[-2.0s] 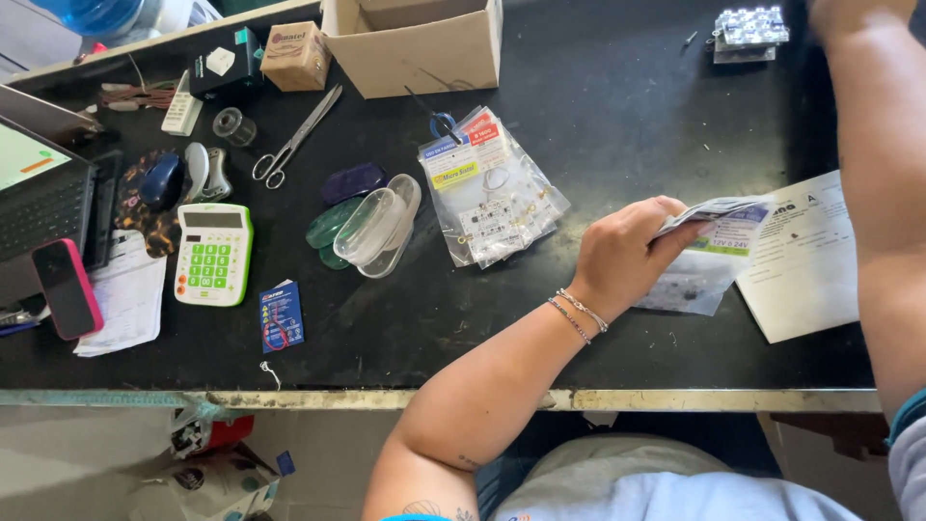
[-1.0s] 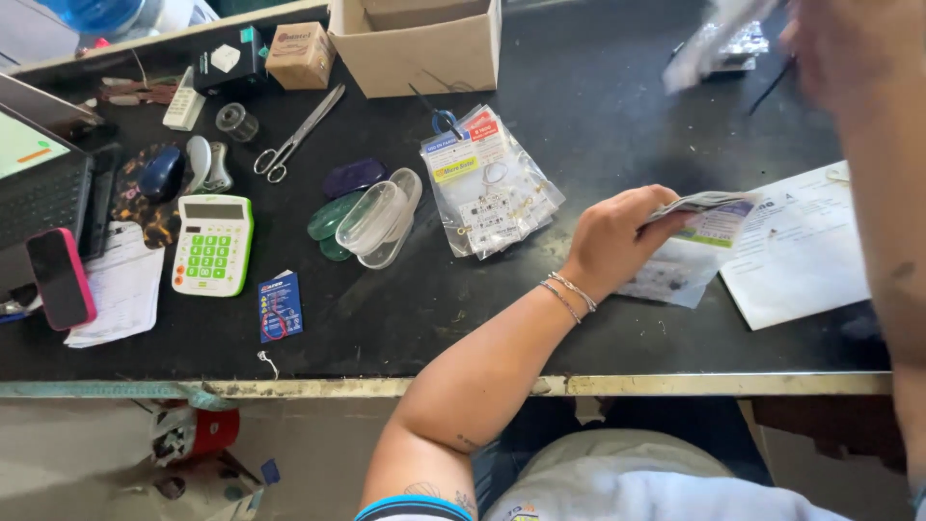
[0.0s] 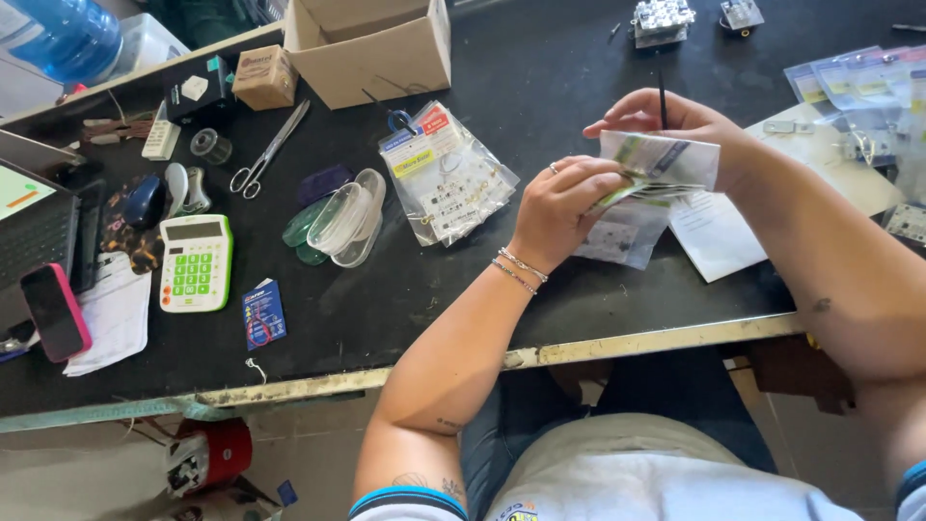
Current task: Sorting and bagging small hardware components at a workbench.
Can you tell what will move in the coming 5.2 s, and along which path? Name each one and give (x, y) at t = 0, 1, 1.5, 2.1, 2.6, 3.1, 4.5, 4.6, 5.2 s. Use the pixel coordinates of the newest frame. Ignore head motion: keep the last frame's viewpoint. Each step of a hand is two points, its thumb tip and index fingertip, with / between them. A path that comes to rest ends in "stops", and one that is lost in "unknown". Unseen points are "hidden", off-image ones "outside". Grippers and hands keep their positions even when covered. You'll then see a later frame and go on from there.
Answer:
stack of clear labeled plastic bags: (637, 210) (614, 194) (599, 186) (593, 181) (594, 188) (597, 189) (602, 184) (600, 185) (624, 119)
black zip tie: (663, 101) (711, 109) hidden hidden hidden hidden (651, 160) (660, 149) (712, 81)
small green and white label card: hidden hidden (564, 119) (565, 129) (566, 137) (574, 147) (484, 121) (494, 135) (593, 255)
left hand: (620, 193)/(626, 182) (601, 173)/(604, 156) (575, 156)/(572, 148) (579, 159)/(554, 114) (567, 143)/(565, 151) (569, 153)/(567, 151) (446, 132)/(468, 114) (445, 123)/(450, 117) (597, 228)/(589, 228)
right hand: (642, 149)/(615, 124) (657, 129)/(631, 138) (648, 167)/(638, 168) (604, 157)/(615, 165) (609, 158)/(597, 142) (612, 161)/(596, 141) (628, 138)/(604, 140) (619, 142)/(604, 134) (661, 82)/(682, 107)

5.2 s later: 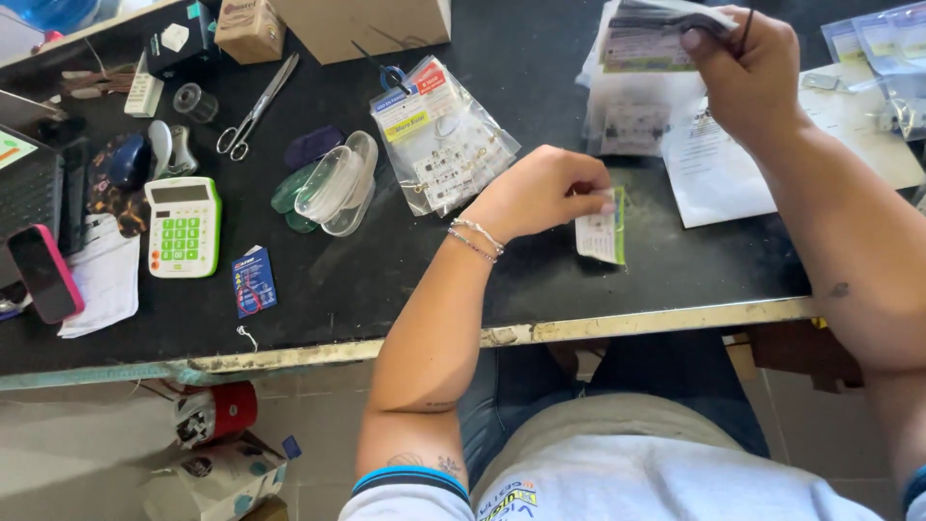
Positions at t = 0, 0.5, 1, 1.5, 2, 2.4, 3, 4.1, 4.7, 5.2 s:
stack of clear labeled plastic bags: (644, 75) (613, 138) (612, 150) (621, 154) (609, 144) (617, 128) (612, 133) (616, 153) stops
black zip tie: (747, 32) (707, 75) (664, 122) (673, 139) hidden hidden hidden hidden hidden hidden
left hand: (607, 198)/(598, 197) (597, 123)/(568, 63) (597, 120)/(561, 59) (592, 121)/(600, 119) (577, 113)/(581, 121) (570, 105)/(549, 136) (569, 102)/(547, 136) (593, 104)/(593, 120) stops
right hand: (688, 32)/(710, 62) (643, 94)/(635, 91) (644, 94)/(639, 105) (664, 96)/(661, 103) (654, 98)/(659, 112) (666, 91)/(669, 109) (663, 95)/(660, 107) (639, 95)/(667, 120) (635, 99)/(664, 123) (643, 98)/(669, 124)

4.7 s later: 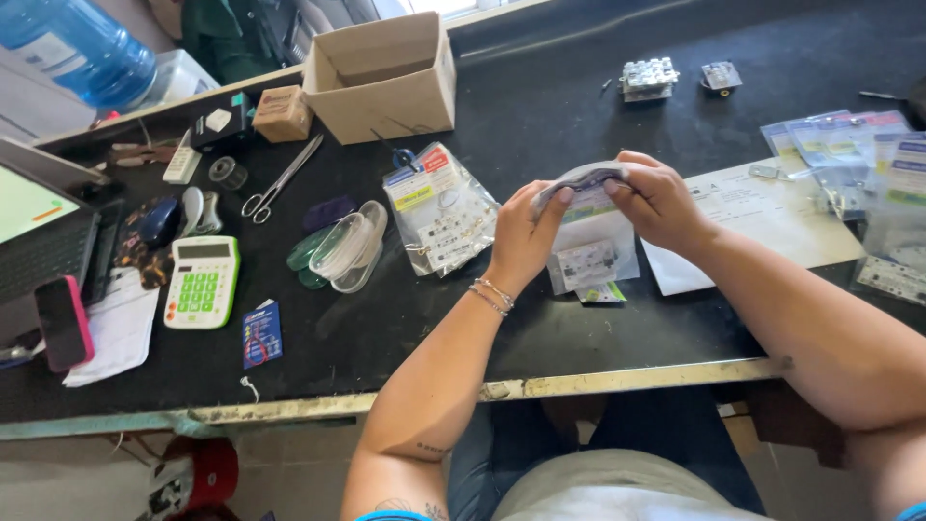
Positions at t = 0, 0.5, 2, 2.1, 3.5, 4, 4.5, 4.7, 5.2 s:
stack of clear labeled plastic bags: (590, 227) (590, 226) (589, 215) (591, 207) (595, 205) (584, 222) (570, 204) stops
black zip tie: hidden hidden (639, 166) (643, 163) (654, 157) (632, 177) (607, 206) (597, 217) (615, 238)
left hand: (569, 189)/(568, 199) (570, 187)/(569, 202) (553, 183)/(546, 205) (544, 179)/(545, 205) (580, 208)/(560, 201) (568, 195)/(559, 211) (549, 186)/(531, 217) (552, 186)/(549, 198) (561, 187)/(553, 198)
right hand: (602, 184)/(627, 203) (609, 183)/(633, 204) (610, 170)/(629, 191) (617, 162)/(631, 187) (625, 158)/(622, 182) (607, 177)/(631, 201) (615, 191)/(625, 205) (588, 218)/(613, 257) (583, 216)/(610, 259)

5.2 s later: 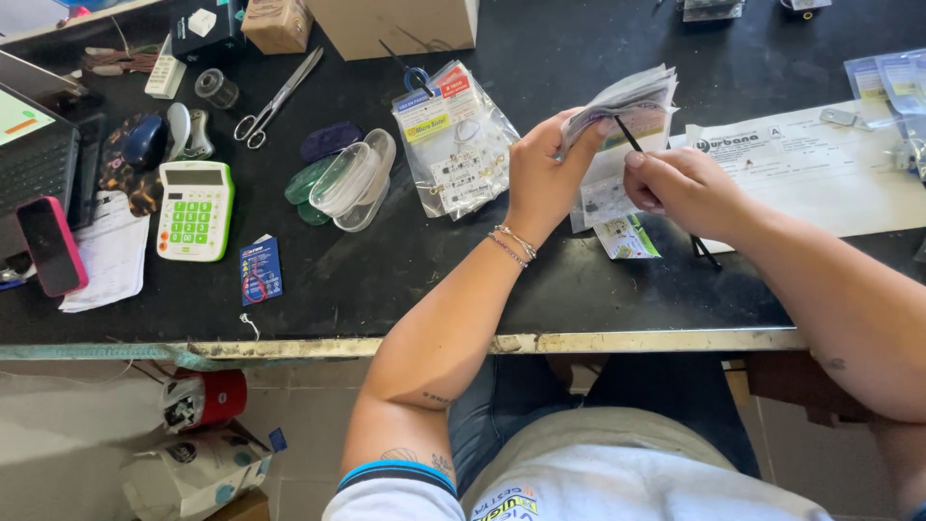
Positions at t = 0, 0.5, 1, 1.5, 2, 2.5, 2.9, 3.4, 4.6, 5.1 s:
stack of clear labeled plastic bags: (619, 142) (622, 140) (624, 138) (627, 139) (626, 139) (626, 143) (626, 143) (627, 152) (627, 173) (627, 170)
black zip tie: (663, 185) (669, 195) (667, 191) (672, 195) (674, 203) (675, 206) (677, 207) (685, 216) (694, 221) (706, 225)
left hand: (610, 120)/(596, 133) (611, 122)/(597, 131) (615, 130)/(599, 135) (593, 125)/(599, 151) (610, 141)/(613, 127) (614, 151)/(616, 124) (598, 136)/(615, 132) (605, 136)/(616, 143) (632, 154)/(631, 156) (628, 153)/(627, 150)
right hand: (627, 157)/(652, 209) (632, 150)/(644, 204) (632, 146)/(637, 198) (634, 144)/(635, 190) (634, 145)/(633, 193) (633, 150)/(635, 196) (633, 149)/(635, 195) (629, 157)/(636, 203) (650, 180)/(684, 224) (642, 176)/(667, 216)

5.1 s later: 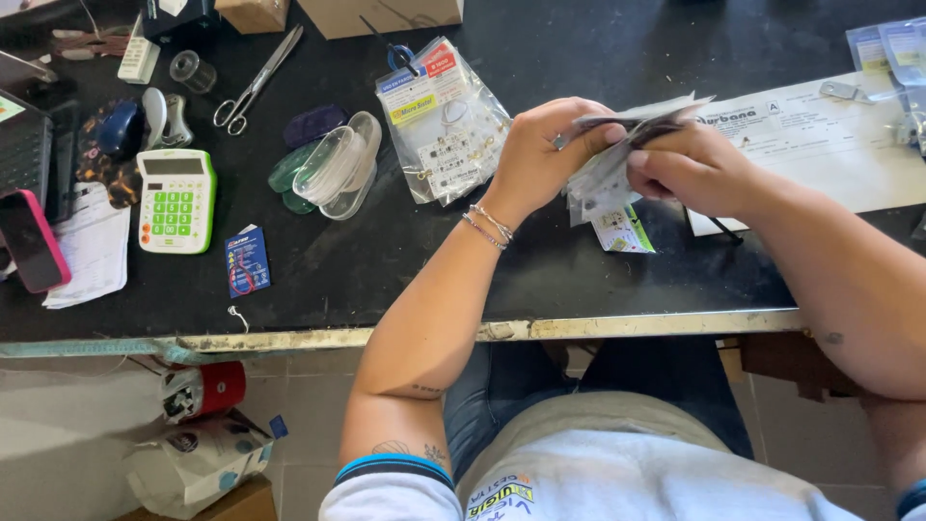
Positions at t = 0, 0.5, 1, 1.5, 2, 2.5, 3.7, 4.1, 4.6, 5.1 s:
black zip tie: (700, 207) (695, 214) (682, 210) (669, 207) (665, 197) (667, 202) (670, 210) (657, 214) (672, 212) (648, 216)
left hand: (619, 132)/(619, 129) (618, 150)/(616, 135) (616, 149)/(619, 138) (615, 142)/(613, 134) (591, 107)/(589, 108) (605, 123)/(605, 117) (612, 157)/(628, 126) (598, 132)/(617, 115) (593, 124)/(614, 117) (594, 136)/(620, 135)
right hand: (635, 157)/(661, 198) (634, 161)/(654, 204) (624, 159)/(623, 176) (622, 166)/(639, 198) (629, 151)/(634, 200) (635, 148)/(635, 199) (636, 163)/(643, 209) (628, 161)/(630, 199) (631, 154)/(638, 204) (626, 154)/(632, 196)

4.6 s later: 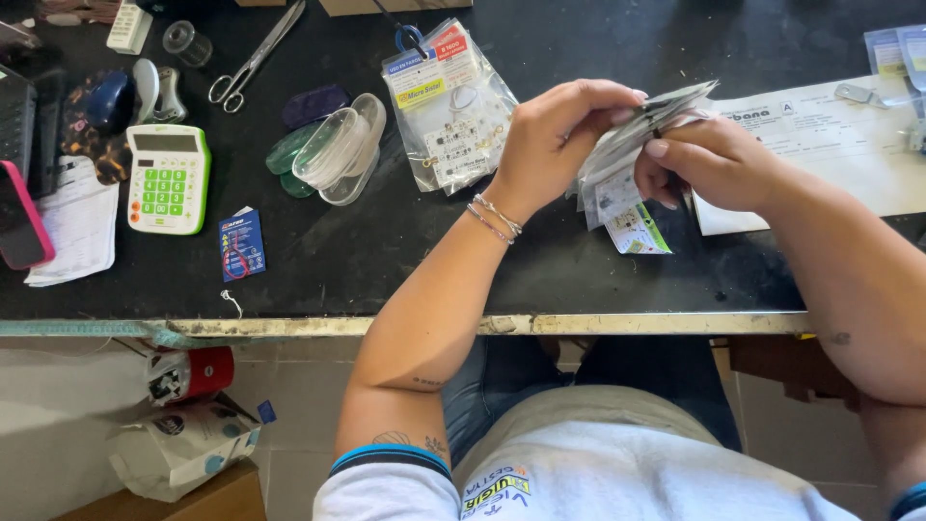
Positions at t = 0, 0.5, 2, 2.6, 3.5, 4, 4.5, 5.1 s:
stack of clear labeled plastic bags: (625, 145) (628, 148) (632, 139) (634, 144) (643, 132) (643, 134) (635, 140) (637, 146)
black zip tie: (686, 205) (662, 209) (674, 197) (675, 201) (663, 196) (653, 205) (657, 204) (668, 205)
left hand: (612, 110)/(636, 103) (612, 123)/(641, 122) (629, 113)/(650, 87) (613, 132)/(663, 103) (606, 140)/(667, 119) (638, 133)/(649, 97) (627, 123)/(638, 95) (632, 116)/(642, 87)
right hand: (648, 144)/(651, 197) (643, 143)/(645, 188) (648, 146)/(665, 192) (646, 145)/(662, 191) (649, 136)/(651, 169) (647, 160)/(642, 168) (645, 165)/(639, 165) (645, 167)/(653, 185)

